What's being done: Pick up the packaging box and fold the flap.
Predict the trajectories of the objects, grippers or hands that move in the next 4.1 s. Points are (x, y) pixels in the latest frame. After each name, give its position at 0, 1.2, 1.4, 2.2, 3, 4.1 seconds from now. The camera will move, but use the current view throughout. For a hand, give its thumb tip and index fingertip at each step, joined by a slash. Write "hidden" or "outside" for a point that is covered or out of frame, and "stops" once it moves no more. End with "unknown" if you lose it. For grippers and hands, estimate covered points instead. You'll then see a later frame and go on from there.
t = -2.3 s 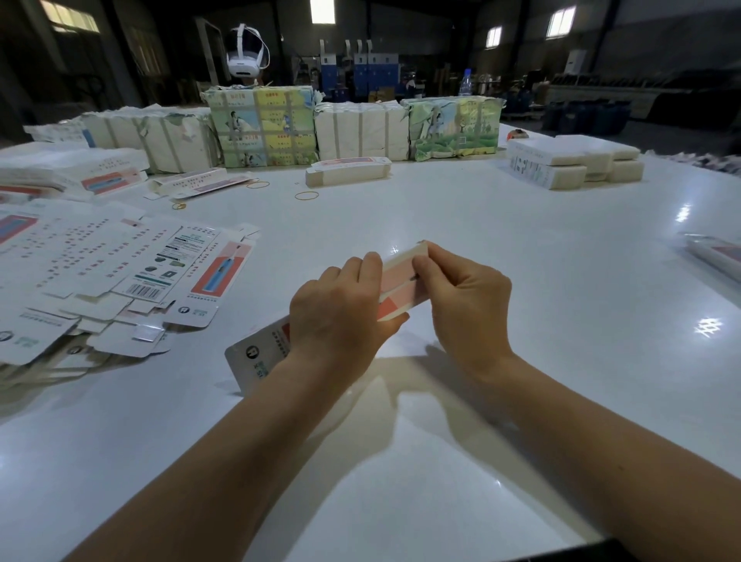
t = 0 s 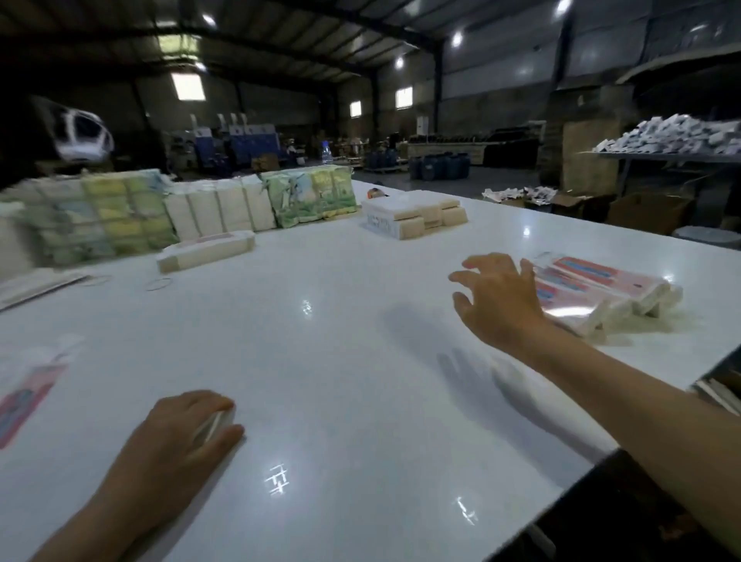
white and pink packaging box: hidden outside outside (149, 412) (60, 434) (87, 452)

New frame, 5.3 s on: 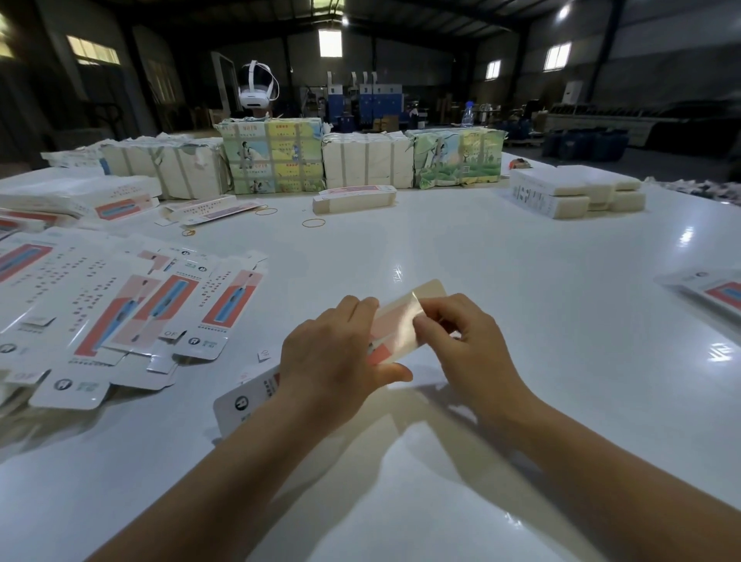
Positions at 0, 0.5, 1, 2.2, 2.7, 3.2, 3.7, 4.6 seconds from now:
white and pink packaging box: (342, 353) (336, 359) (331, 354) (304, 366) (612, 332) outside outside hidden
white and pink packaging box: hidden hidden hidden hidden hidden hidden (346, 332) (328, 345)
left hand: (415, 363)/(377, 297) (418, 365)/(382, 299) (405, 365)/(372, 305) (413, 363)/(385, 315) unknown
right hand: (416, 315)/(405, 302) (419, 315)/(403, 312) (420, 300)/(395, 301) (390, 372)/(376, 280) unknown

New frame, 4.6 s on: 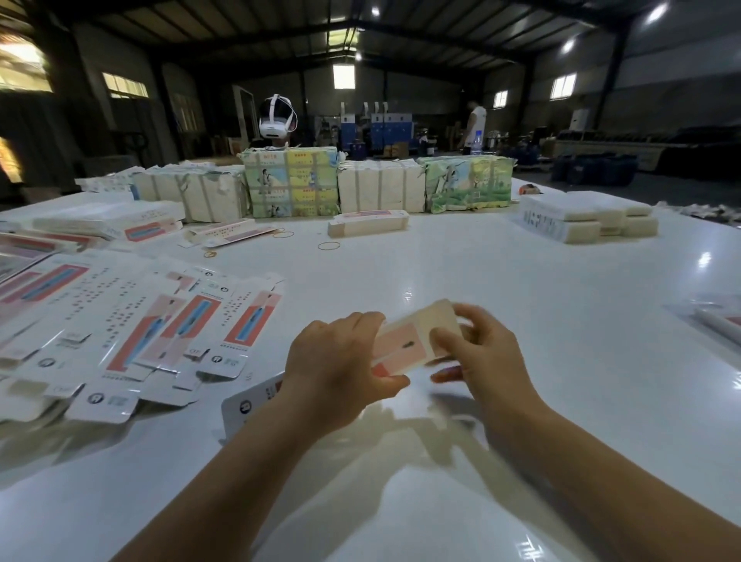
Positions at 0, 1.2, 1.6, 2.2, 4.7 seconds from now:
white and pink packaging box: (347, 365) (345, 373) (352, 374) (338, 371) outside
left hand: (412, 375)/(387, 319) (420, 370)/(394, 309) (426, 373)/(400, 309) (412, 378)/(388, 313) unknown
right hand: (436, 332)/(436, 313) (418, 340)/(406, 328) (414, 346)/(412, 320) (425, 332)/(410, 305) unknown

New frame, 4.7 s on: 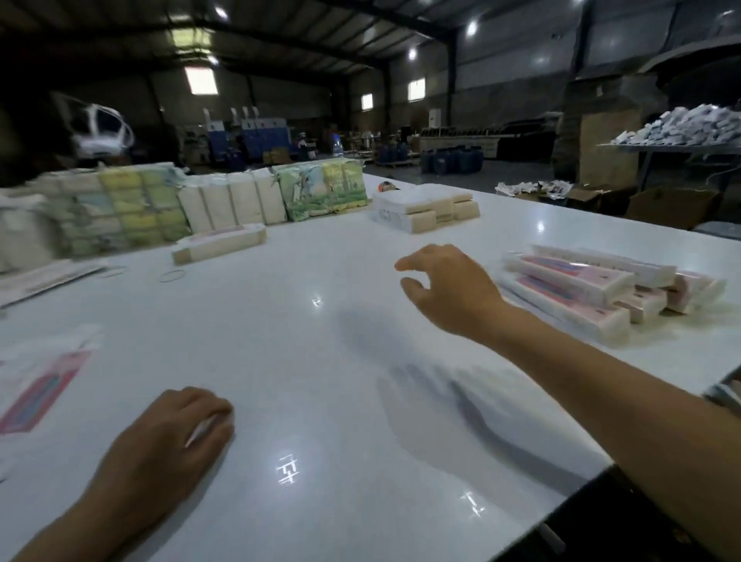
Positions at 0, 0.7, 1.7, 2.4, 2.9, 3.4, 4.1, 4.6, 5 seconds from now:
white and pink packaging box: (37, 394) (28, 393) (200, 380) (177, 417) (174, 414) (161, 404) (162, 423) (168, 421) (176, 414)

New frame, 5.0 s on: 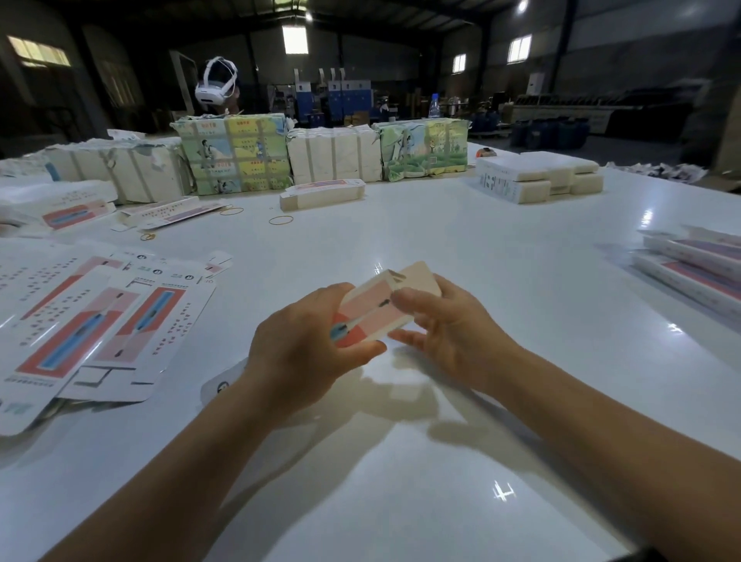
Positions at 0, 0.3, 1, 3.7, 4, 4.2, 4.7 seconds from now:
white and pink packaging box: (324, 336) (313, 347) (313, 338) (708, 224) stops
left hand: (383, 338)/(360, 285) (385, 336)/(360, 295) (369, 355)/(347, 291) (362, 361)/(358, 349) (362, 340)/(362, 342) (361, 340)/(365, 335) (190, 276)/(165, 260)
right hand: (390, 299)/(397, 271) (390, 305)/(382, 285) (402, 290)/(378, 281) (687, 205)/(679, 174) (416, 299)/(403, 289) (402, 326)/(393, 327) (402, 329)/(387, 317)

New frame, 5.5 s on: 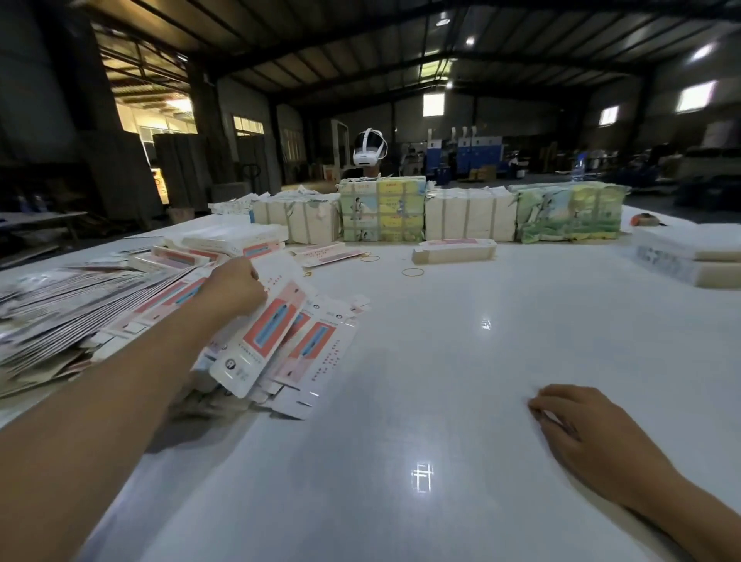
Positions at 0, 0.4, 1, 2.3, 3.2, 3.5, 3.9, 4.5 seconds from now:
white and pink packaging box: (264, 324) (476, 418) (470, 425) (471, 411) (484, 419) (488, 425) (472, 422) (474, 419)
left hand: (262, 294)/(260, 283) (472, 356)/(494, 365) (546, 452)/(503, 352) (535, 421)/(497, 370) (547, 425)/(511, 366) (557, 438)/(522, 374) (543, 425)/(510, 361) (534, 444)/(505, 369)
right hand: (541, 415)/(525, 403) (591, 375)/(567, 387) (578, 382)/(574, 360) (554, 395)/(534, 384) (549, 388)/(586, 326) (553, 402)/(546, 385) (559, 386)/(529, 378) (579, 391)/(558, 348)

